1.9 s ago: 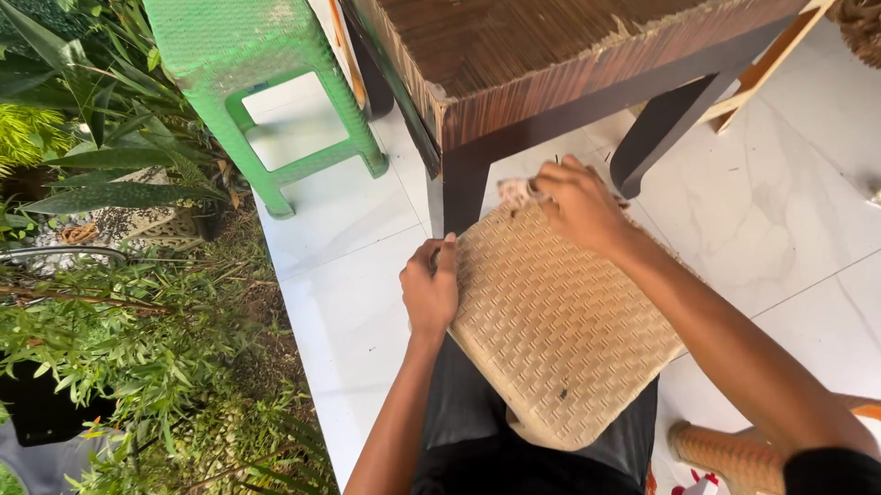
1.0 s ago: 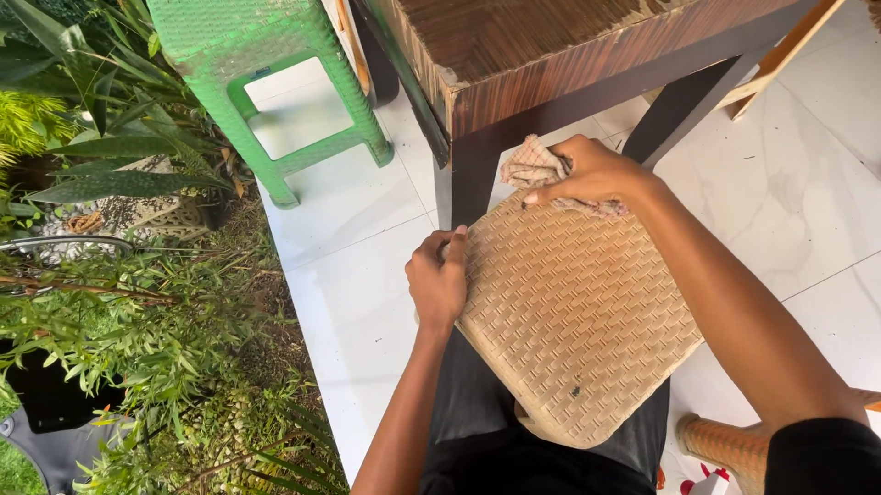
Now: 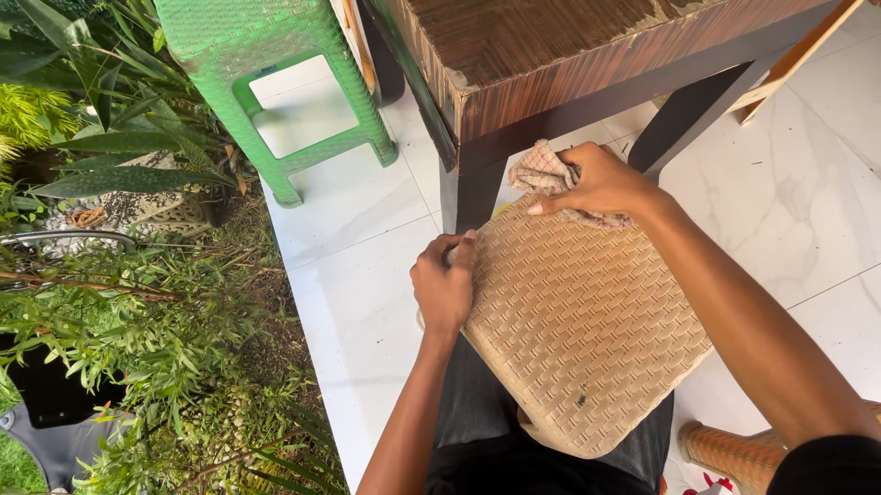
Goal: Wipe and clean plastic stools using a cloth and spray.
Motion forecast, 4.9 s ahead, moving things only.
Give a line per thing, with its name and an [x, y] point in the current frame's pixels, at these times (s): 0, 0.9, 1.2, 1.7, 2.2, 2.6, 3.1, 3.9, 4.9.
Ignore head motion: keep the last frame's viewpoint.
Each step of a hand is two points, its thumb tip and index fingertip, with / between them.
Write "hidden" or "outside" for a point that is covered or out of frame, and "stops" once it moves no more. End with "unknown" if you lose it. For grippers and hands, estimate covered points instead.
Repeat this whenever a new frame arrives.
beige woven plastic stool: [581, 323] [591, 269] [591, 269] [591, 269] [591, 269] [591, 269] [591, 269] [591, 269] [605, 277]
pink checked cloth: [557, 182] [707, 289] [661, 284] [650, 285] [635, 308] [628, 313] [603, 300] [622, 293] [660, 243]
left hand: [470, 233]/[468, 245] [547, 258]/[524, 230] [661, 303]/[625, 250] [659, 323]/[626, 264] [565, 267]/[563, 280] [551, 258]/[538, 251] [536, 276]/[530, 244] [497, 214]/[486, 211] [491, 198]/[491, 223]
right hand: [537, 213]/[550, 184] [712, 277]/[696, 274] [693, 252]/[669, 247] [698, 265]/[659, 250] [706, 270]/[690, 254] [699, 263]/[690, 243] [612, 384]/[601, 326] [559, 318]/[556, 264] [600, 256]/[619, 201]

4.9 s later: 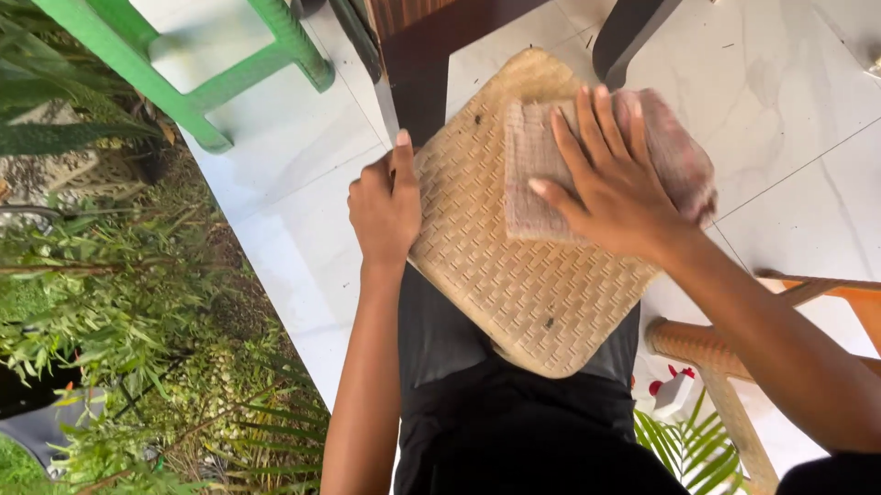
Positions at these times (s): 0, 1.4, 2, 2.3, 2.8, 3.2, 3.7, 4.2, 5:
pink checked cloth: [606, 165] [604, 270] [626, 240] [592, 269] [605, 279] [583, 234] [618, 176] [492, 213] [551, 150]
left hand: [401, 138]/[412, 166] [423, 140]/[429, 175] [411, 139]/[421, 175] [404, 140]/[413, 172] [410, 145]/[415, 170] [424, 157]/[409, 167] [582, 256]/[547, 176] [618, 401]/[624, 370] [411, 144]/[419, 154]
right hand: [539, 191]/[556, 118] [561, 331]/[513, 192] [574, 289]/[590, 185] [540, 328]/[540, 268] [530, 332]/[499, 277] [484, 286]/[466, 218] [580, 142]/[581, 87] [417, 269]/[381, 223] [466, 209]/[468, 123]

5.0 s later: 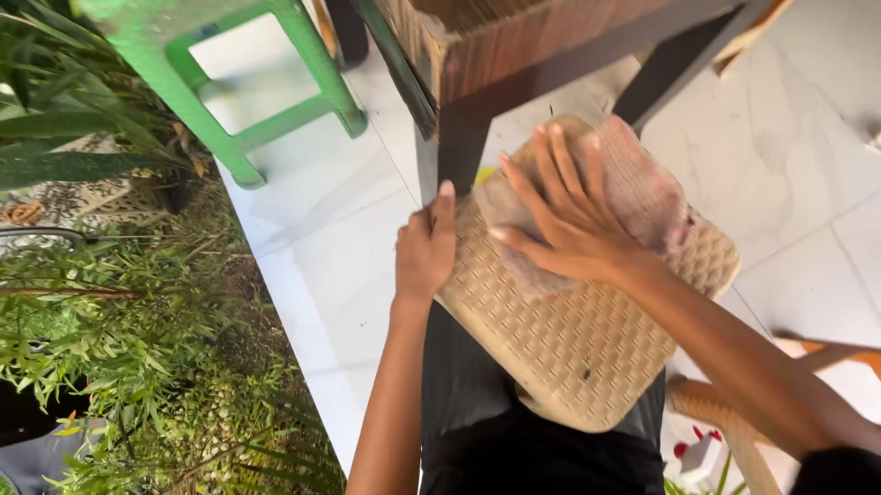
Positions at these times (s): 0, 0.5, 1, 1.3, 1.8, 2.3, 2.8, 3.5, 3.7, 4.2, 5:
beige woven plastic stool: [581, 282] [580, 290] [571, 254] [571, 255] [575, 258] [573, 260] [582, 264] [578, 254] [572, 265] [571, 266] [576, 271]
pink checked cloth: [585, 203] [568, 213] [671, 212] [736, 209] [709, 225] [659, 201] [633, 183] [585, 311] [658, 219] [596, 180] [595, 188]
left hand: [451, 195]/[454, 204] [434, 184]/[439, 212] [439, 187]/[455, 200] [444, 183]/[453, 197] [447, 186]/[456, 200] [446, 184]/[453, 200] [449, 189]/[454, 201] [401, 182]/[458, 202] [406, 184]/[457, 205] [416, 180]/[464, 204] [419, 181]/[463, 207]
right hand: [503, 256]/[507, 178] [484, 231]/[489, 153] [574, 231]/[593, 150] [614, 254]/[630, 172] [631, 225]/[628, 166] [585, 195]/[586, 137] [547, 179]/[553, 122] [506, 350]/[487, 279] [569, 218]/[576, 163] [530, 177]/[551, 104] [531, 185]/[553, 111]

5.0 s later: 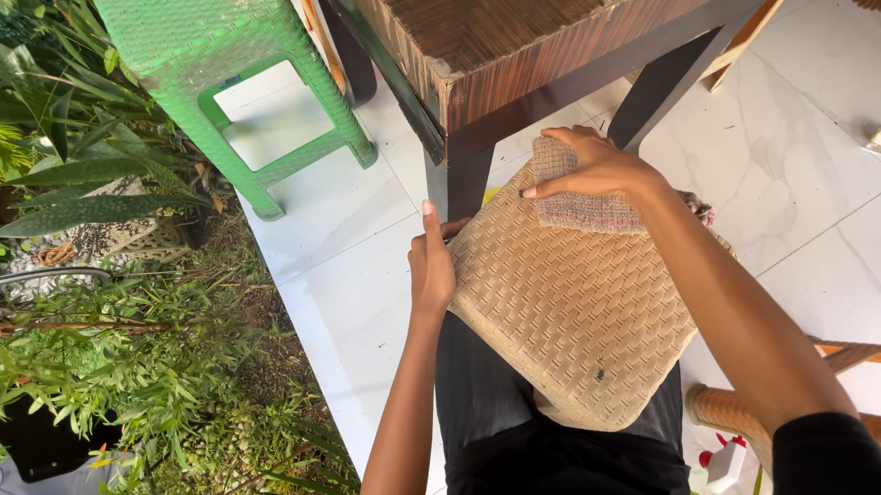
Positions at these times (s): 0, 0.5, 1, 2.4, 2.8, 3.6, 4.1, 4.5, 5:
beige woven plastic stool: [581, 282] [579, 281] [580, 278] [572, 279] [569, 280] [575, 264] [667, 220] stops
pink checked cloth: [592, 202] [590, 202] [591, 200] [622, 213] [607, 208] [546, 247] [643, 316] [773, 298] [780, 381]
left hand: [424, 207]/[468, 228] [422, 208]/[467, 228] [422, 210]/[468, 230] [412, 209]/[462, 228] [417, 206]/[462, 226] [405, 205]/[451, 219] [490, 243]/[485, 238] [780, 357]/[736, 304] [663, 359]/[693, 354]
right hand: [531, 204]/[546, 134] [531, 201]/[545, 132] [533, 204]/[545, 135] [527, 240]/[534, 186] [531, 238]/[519, 192] [488, 272]/[459, 244] [587, 308]/[595, 249] [803, 297]/outside [865, 345]/outside

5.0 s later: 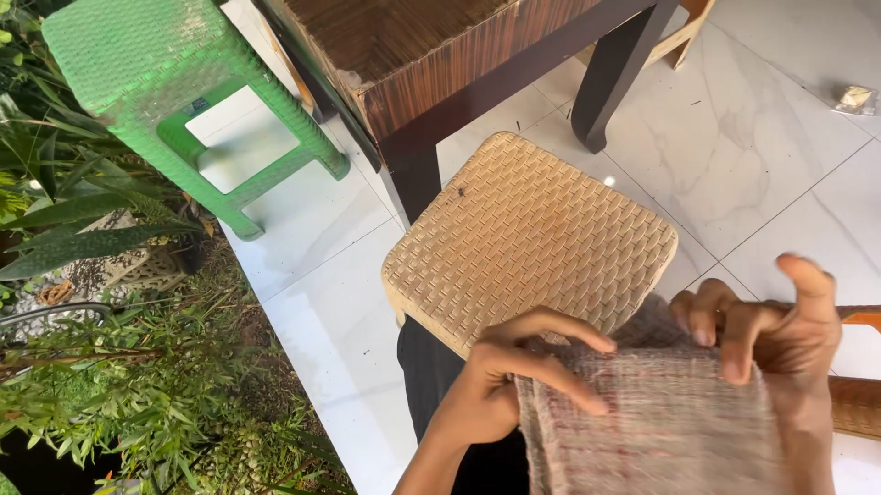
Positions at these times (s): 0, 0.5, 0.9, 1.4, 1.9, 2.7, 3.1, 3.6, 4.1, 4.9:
beige woven plastic stool: [527, 256] [527, 256] [527, 256] [513, 289] [504, 316] [574, 269] [574, 269] [574, 269] [574, 269] [551, 249]
pink checked cloth: [647, 412] [593, 345] [659, 335] [705, 294] [716, 215] [566, 225] [589, 198] [585, 185] [573, 184] [509, 257]
spray bottle with white trigger head: [681, 468] [681, 468] [681, 468] [681, 468] [681, 468] [681, 468] [681, 468] [681, 468] [701, 430] [793, 486]
left hand: [555, 384]/[577, 381] [519, 352]/[545, 348] [562, 390]/[575, 343] [562, 427]/[563, 375] [528, 470]/[519, 406] [556, 316]/[543, 275] [591, 265]/[575, 215] [572, 242]/[569, 203] [552, 244]/[550, 210] [468, 322]/[484, 301]
right hand: [727, 382]/[776, 263] [712, 313]/[624, 308] [681, 328]/[676, 277] [690, 293]/[742, 285] [685, 226]/[709, 201] [571, 256]/[571, 222] [674, 241]/[683, 222] [647, 443]/[719, 441] [640, 414]/[658, 421] [714, 449]/[721, 416]

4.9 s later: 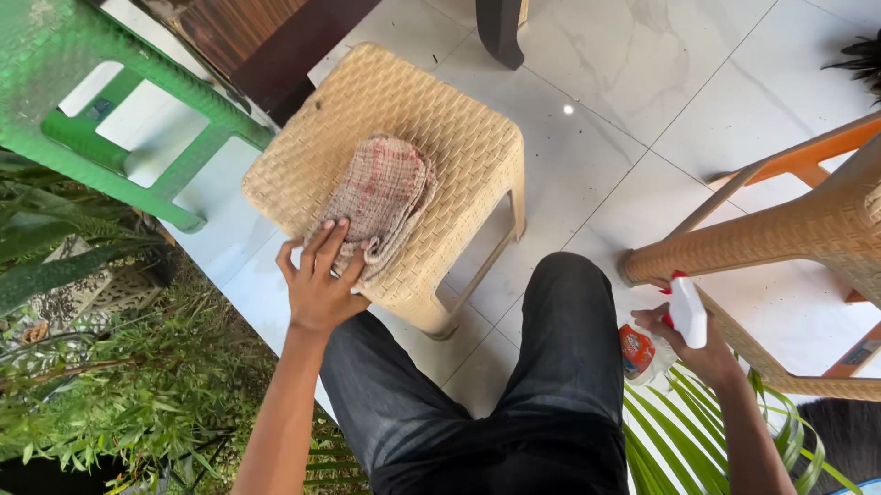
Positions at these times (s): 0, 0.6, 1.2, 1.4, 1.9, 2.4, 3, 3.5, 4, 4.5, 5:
beige woven plastic stool: [385, 179] [415, 207] [416, 225] [414, 227] [413, 215] [407, 206] [406, 189] [402, 194] [398, 204] [404, 212] [408, 215]
pink checked cloth: [381, 199] [348, 173] [353, 179] [355, 178] [356, 169] [348, 161] [344, 147] [352, 148] [356, 155] [359, 169] [361, 171]
spray bottle with white trigger head: [658, 334] [648, 355] [523, 353] [533, 284] [580, 241] [641, 311] [630, 307] [443, 324] [486, 382] [552, 393] [654, 346]
left hand: [368, 273]/[362, 248] [354, 277]/[322, 230] [368, 274]/[331, 220] [368, 272]/[324, 223] [364, 262]/[321, 213] [364, 257]/[316, 200] [360, 243]/[314, 188] [366, 243]/[317, 195] [371, 246]/[318, 195] [379, 244]/[323, 196] [378, 244]/[330, 195]
right hand: [647, 323]/[652, 290] [616, 330]/[614, 304] [447, 296]/[445, 281] [480, 213]/[478, 199] [545, 163]/[548, 172] [593, 255]/[603, 256] [597, 267]/[611, 253] [425, 293]/[433, 270] [490, 393]/[499, 376] [515, 372]/[520, 357] [660, 316]/[690, 300]

